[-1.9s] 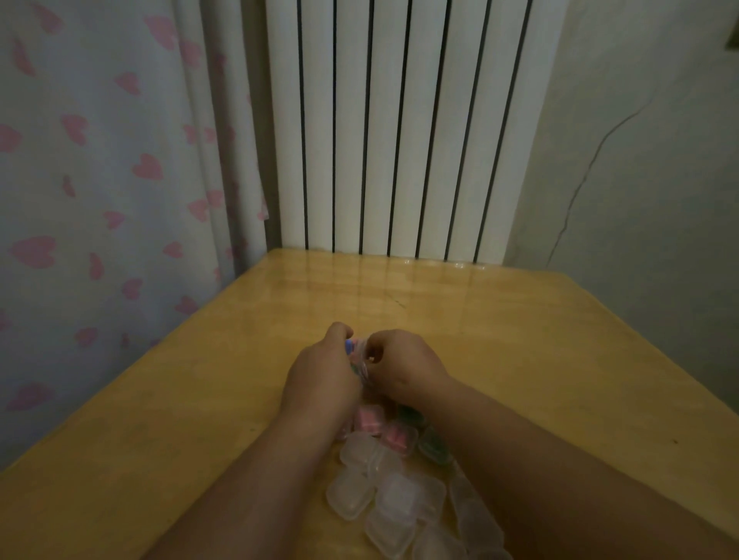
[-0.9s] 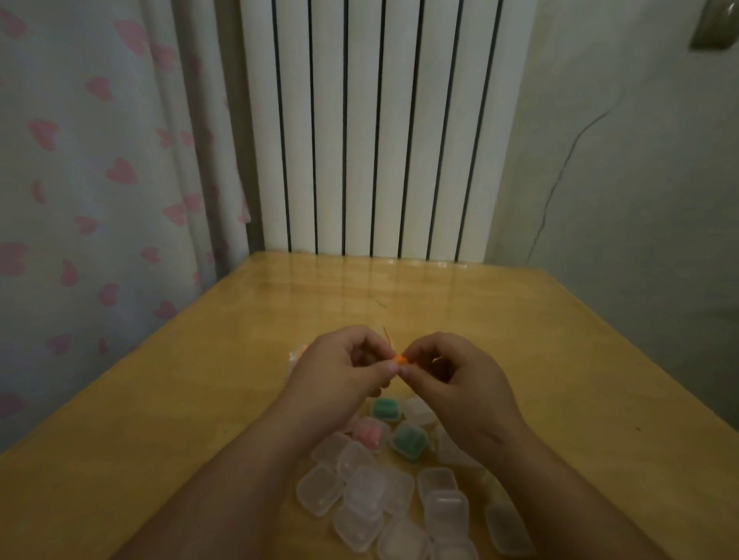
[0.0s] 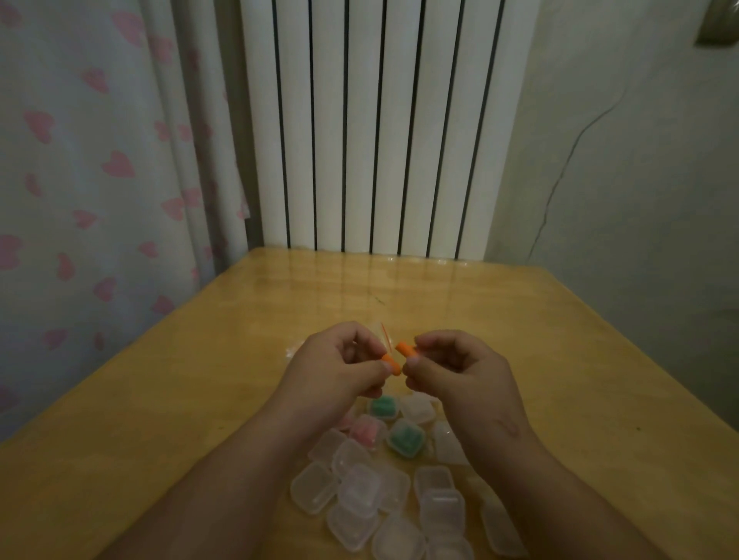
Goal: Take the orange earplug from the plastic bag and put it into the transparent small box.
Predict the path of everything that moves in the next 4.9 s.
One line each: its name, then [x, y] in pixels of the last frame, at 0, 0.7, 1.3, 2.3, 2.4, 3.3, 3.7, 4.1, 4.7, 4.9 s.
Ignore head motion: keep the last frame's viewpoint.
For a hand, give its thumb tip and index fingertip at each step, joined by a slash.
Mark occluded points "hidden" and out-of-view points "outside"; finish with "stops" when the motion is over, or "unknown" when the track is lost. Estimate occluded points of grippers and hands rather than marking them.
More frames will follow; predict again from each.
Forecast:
pair of orange earplugs: [398, 357] [404, 360] [401, 368] [395, 384] [395, 379] [398, 405] [415, 404] [418, 398] [401, 390] [394, 389]
small transparent box: [351, 458] [351, 458] [351, 458] [382, 345] [384, 351] [384, 371] [390, 375] [395, 374] [375, 350] [386, 352]
left hand: [387, 367]/[383, 358] [389, 368]/[383, 361] [372, 457]/[359, 422] [370, 348]/[385, 315] [374, 348]/[389, 329] [395, 389]/[401, 351] [402, 386]/[414, 351] [406, 384]/[421, 349] [396, 360]/[381, 340] [394, 362]/[396, 339]
right hand: [409, 359]/[412, 346] [409, 360]/[411, 354] [408, 370]/[408, 363] [395, 372]/[396, 370] [396, 364]/[394, 366] [399, 385]/[392, 390] [403, 379]/[404, 397] [406, 375]/[408, 393] [405, 384]/[397, 380] [397, 374]/[382, 375]

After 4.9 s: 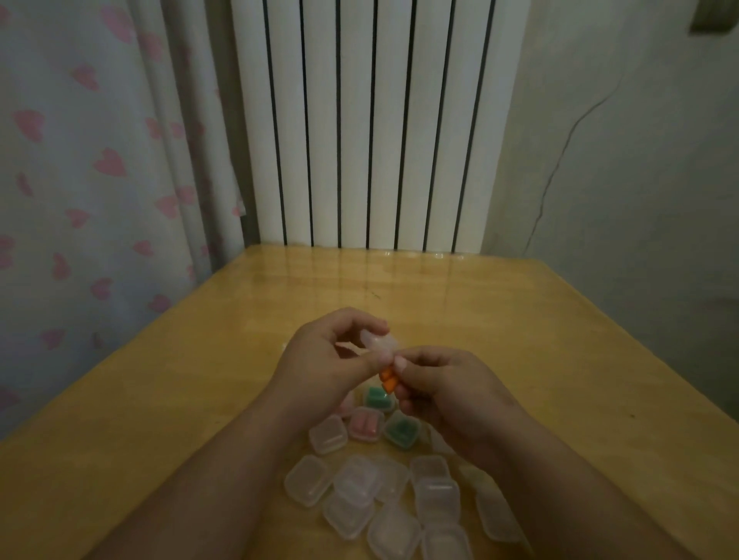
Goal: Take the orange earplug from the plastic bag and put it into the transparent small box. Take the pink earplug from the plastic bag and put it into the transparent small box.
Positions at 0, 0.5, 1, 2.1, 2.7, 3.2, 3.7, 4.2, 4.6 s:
clear plastic bag of earplugs: [290, 346] [290, 346] [290, 346] [290, 346] [290, 346] [290, 346] [290, 346] [337, 347] [327, 346]
pair of orange earplugs: [389, 380] [396, 382] [400, 381] [387, 343] [396, 348] [391, 342] [393, 374] [351, 396] [351, 396]
small transparent box: [380, 344] [386, 352] [360, 340] [361, 345] [369, 342] [390, 342] [394, 370] [351, 396] [351, 396]
left hand: [389, 353]/[390, 331] [398, 365]/[395, 342] [355, 340]/[384, 327] [393, 363]/[388, 331] [396, 349]/[387, 306] [388, 348]/[394, 326] [324, 330]/[348, 310] [318, 344]/[328, 308] [323, 349]/[334, 345]
right hand: [392, 365]/[377, 366] [397, 370]/[386, 380] [402, 369]/[393, 369] [396, 340]/[400, 336] [402, 339]/[411, 328] [406, 338]/[396, 331] [398, 356]/[397, 358] [403, 349]/[387, 344] [354, 357]/[344, 362]

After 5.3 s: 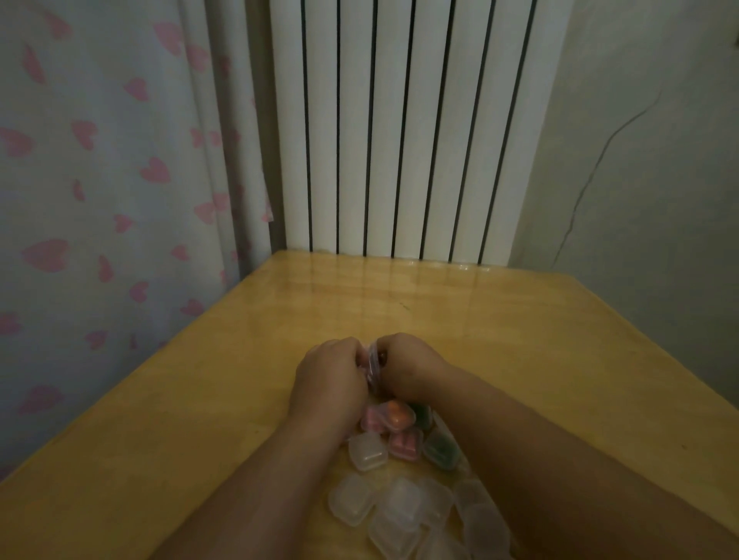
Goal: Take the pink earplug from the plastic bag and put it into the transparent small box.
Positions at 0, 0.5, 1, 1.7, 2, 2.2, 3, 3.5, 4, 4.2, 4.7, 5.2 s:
pair of pink earplugs: hidden [387, 359] [436, 376] [436, 365] [441, 366] [437, 369] [440, 369] [442, 375] [452, 379] [442, 391] [440, 394] [452, 382]
small transparent box: [368, 451] [368, 451] [368, 451] [368, 451] [368, 451] [368, 451] [368, 451] [393, 410] [417, 369] [421, 366] [420, 372] [420, 373]
left hand: [357, 363]/[366, 363] [356, 363]/[361, 364] [430, 360]/[438, 354] [424, 363]/[422, 357] [434, 377]/[425, 368] [432, 381]/[428, 366] [414, 401]/[399, 394] [401, 438]/[397, 422] [403, 378]/[429, 349] [417, 394]/[425, 352] [433, 402]/[436, 347] [428, 393]/[434, 346]
right hand: [368, 375]/[373, 376] [404, 354]/[390, 353] [432, 377]/[438, 376] [450, 366]/[451, 362] [445, 359]/[452, 349] [442, 365]/[442, 360] [437, 367]/[442, 363] [438, 367]/[444, 366] [461, 377]/[445, 369] [442, 369]/[431, 385] [439, 372]/[427, 383] [427, 381]/[434, 376]

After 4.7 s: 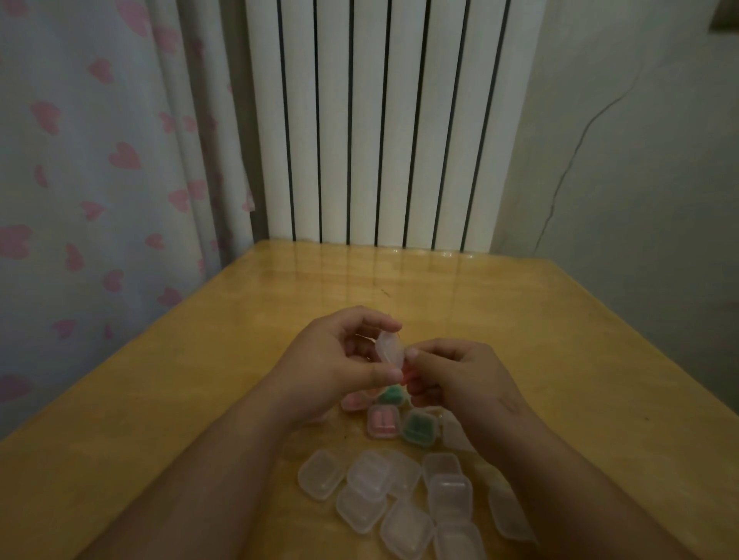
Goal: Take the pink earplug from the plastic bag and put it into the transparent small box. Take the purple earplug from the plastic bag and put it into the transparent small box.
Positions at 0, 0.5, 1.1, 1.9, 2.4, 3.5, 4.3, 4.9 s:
pair of pink earplugs: [409, 372] [420, 360] [405, 372] [411, 362] [409, 335] [404, 347] [361, 397] [343, 447]
small transparent box: [389, 351] [389, 352] [390, 349] [372, 349] [369, 340] [399, 339] [360, 395] [343, 447]
left hand: [400, 379]/[403, 326] [396, 371]/[402, 325] [401, 361]/[404, 330] [384, 348]/[401, 335] [393, 356]/[394, 323] [391, 322]/[402, 318] [329, 313]/[347, 303] [320, 345]/[342, 323]
right hand: [407, 351]/[396, 362] [396, 359]/[403, 355] [400, 350]/[393, 361] [410, 359]/[401, 353] [418, 329]/[414, 319] [409, 337]/[413, 332] [359, 382]/[358, 379] [407, 348]/[394, 340]

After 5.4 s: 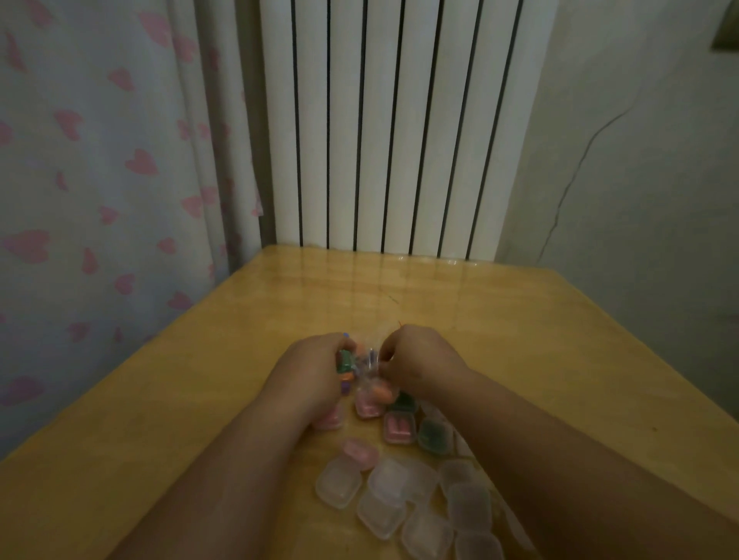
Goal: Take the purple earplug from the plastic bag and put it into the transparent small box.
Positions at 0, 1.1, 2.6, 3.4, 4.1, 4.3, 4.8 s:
left hand: [337, 377]/[356, 341] [339, 367]/[347, 337] [349, 367]/[348, 351] [343, 365]/[340, 325] [349, 360]/[340, 366] [346, 360]/[337, 368] [352, 362]/[341, 366]
right hand: [382, 363]/[380, 369] [366, 372]/[362, 374] [350, 383]/[351, 366] [353, 382]/[344, 368] [359, 381]/[355, 373] [359, 381]/[355, 379] [371, 369]/[365, 376]

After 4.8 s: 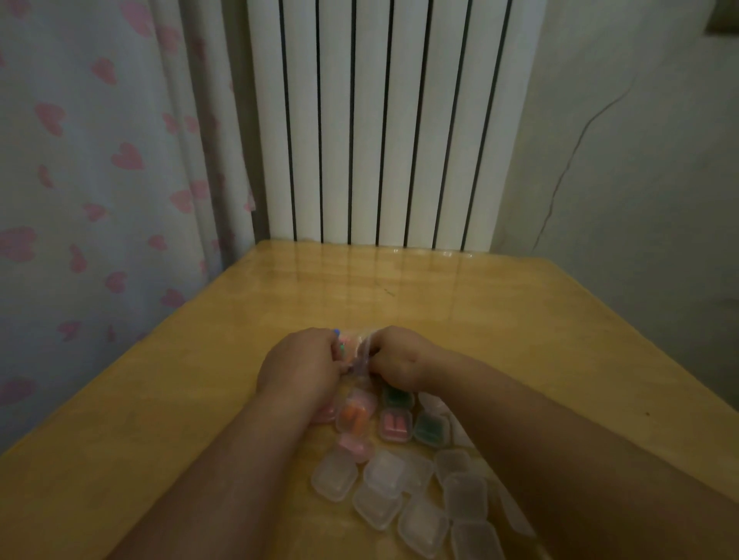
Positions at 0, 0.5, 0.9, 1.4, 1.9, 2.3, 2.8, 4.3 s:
pair of purple earplugs: hidden hidden [390, 348] [414, 353] [410, 349] [408, 348] [414, 348] [428, 350]
left hand: [347, 356]/[335, 360] [350, 359]/[336, 362] [340, 361]/[340, 363] [409, 355]/[417, 341] [394, 355]/[387, 342] [400, 356]/[410, 343] [397, 361]/[401, 347] [424, 469]/[432, 448]
right hand: [366, 362]/[360, 369] [373, 370]/[368, 376] [390, 341]/[391, 345] [414, 351]/[409, 352] [430, 347]/[426, 346] [410, 358]/[418, 347] [425, 349]/[425, 333] [428, 351]/[429, 342]

